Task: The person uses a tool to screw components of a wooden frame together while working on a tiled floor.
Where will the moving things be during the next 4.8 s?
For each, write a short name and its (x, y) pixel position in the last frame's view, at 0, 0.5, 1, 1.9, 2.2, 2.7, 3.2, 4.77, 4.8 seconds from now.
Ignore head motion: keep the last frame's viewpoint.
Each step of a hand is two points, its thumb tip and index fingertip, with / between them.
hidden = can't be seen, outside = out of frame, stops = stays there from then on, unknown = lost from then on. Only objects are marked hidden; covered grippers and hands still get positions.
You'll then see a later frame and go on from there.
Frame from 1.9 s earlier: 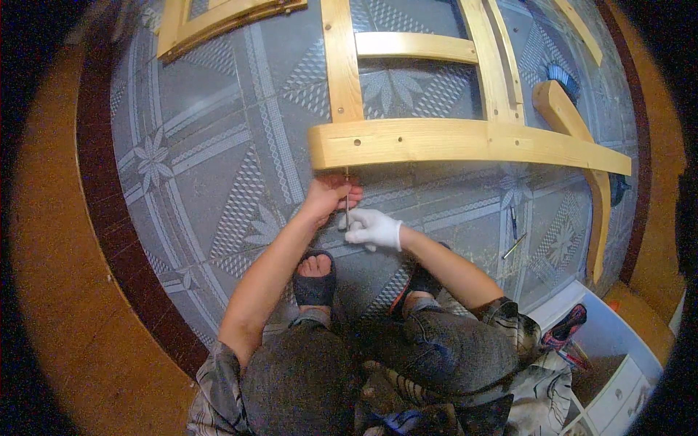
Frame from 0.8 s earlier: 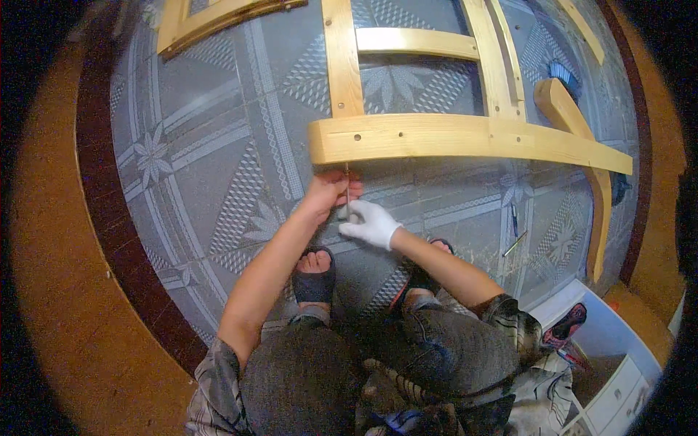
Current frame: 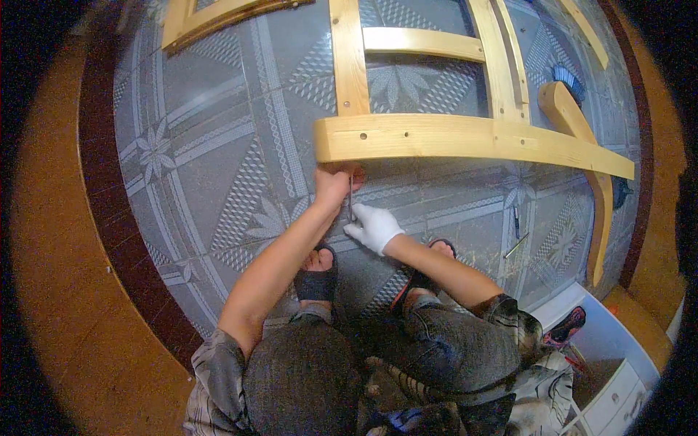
L-shaped metal hex key: (351, 198) (351, 227) (355, 237) stops
left hand: (354, 164)/(353, 159) (353, 161)/(353, 155) (354, 168)/(351, 161) (340, 165)/(344, 169) (340, 165)/(345, 168) (353, 168)/(349, 163) (352, 165)/(347, 154) (356, 169)/(359, 160) (357, 170)/(359, 161)
right hand: (349, 229)/(358, 219) (357, 253)/(366, 247) (363, 164)/(368, 158) (349, 160)/(341, 163) (358, 159)/(358, 156) (372, 170)/(375, 174) (371, 160)/(374, 157) (388, 145)/(374, 130) (388, 146)/(373, 130)

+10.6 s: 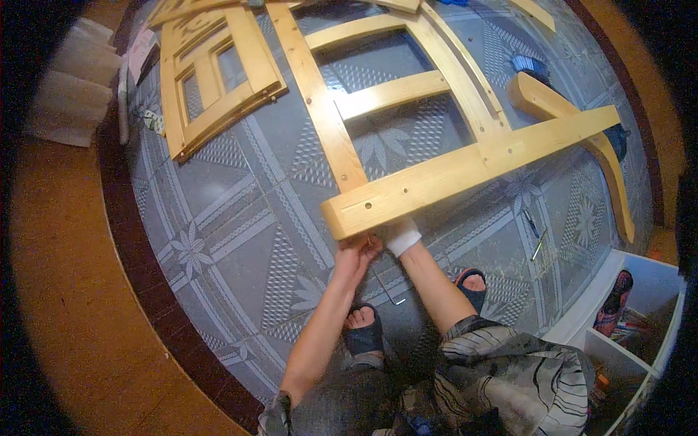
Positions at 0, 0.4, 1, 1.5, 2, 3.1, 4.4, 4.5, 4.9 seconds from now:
wooden frame panel with thick post: (471, 165) (471, 165) (471, 165) (471, 165) (469, 165) (472, 176) stops
left hand: (365, 232)/(365, 226) (366, 231)/(365, 225) (366, 234)/(365, 229) (371, 240)/(372, 240) (368, 233)/(366, 227) (378, 248)/(377, 245) stops

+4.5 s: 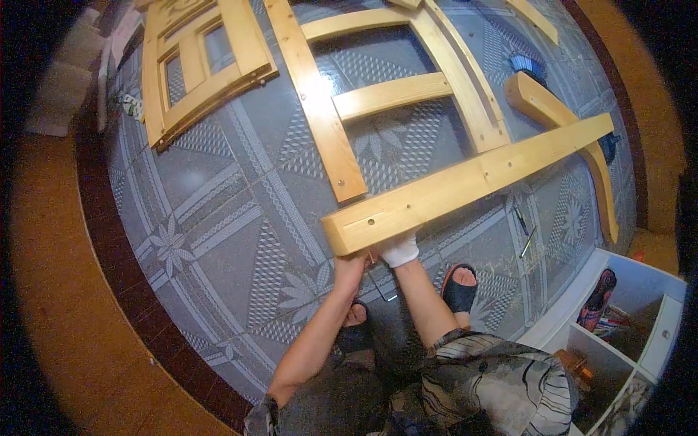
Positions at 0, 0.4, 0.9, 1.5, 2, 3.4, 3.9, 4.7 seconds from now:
wooden frame panel with thick post: (472, 180) (474, 179) (471, 177) (473, 176) (481, 180) (527, 176) stops
left hand: (370, 244)/(366, 237) (367, 243)/(364, 238) (365, 242)/(361, 233) (369, 238)/(364, 230) (367, 236)/(365, 231) (357, 236)/(357, 233) (351, 237)/(355, 233) (357, 238)/(356, 232)
right hand: (423, 216)/(385, 197) (414, 220)/(387, 202) (410, 213)/(383, 201) (411, 213)/(384, 201) (382, 222)/(379, 199) (390, 207)/(373, 193) (379, 216)/(372, 198) (401, 207)/(376, 194)

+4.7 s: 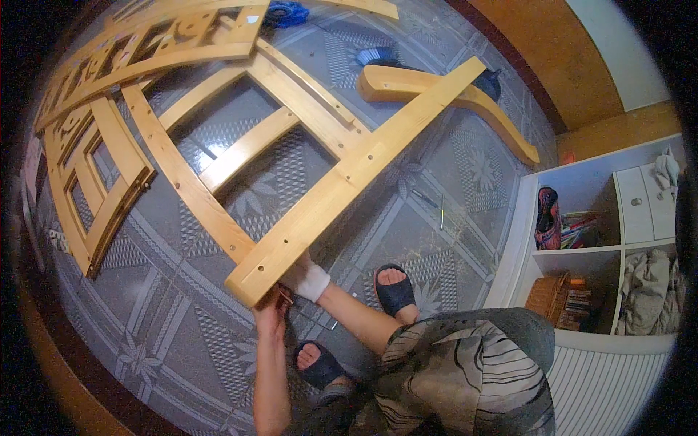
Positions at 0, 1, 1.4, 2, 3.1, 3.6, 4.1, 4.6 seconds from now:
long brass-colored bolt: (285, 295) (274, 306) (274, 304) (277, 305) (278, 304) (276, 303) (277, 300) hidden
right hand: (290, 251)/(265, 250) (282, 261)/(262, 257) stops

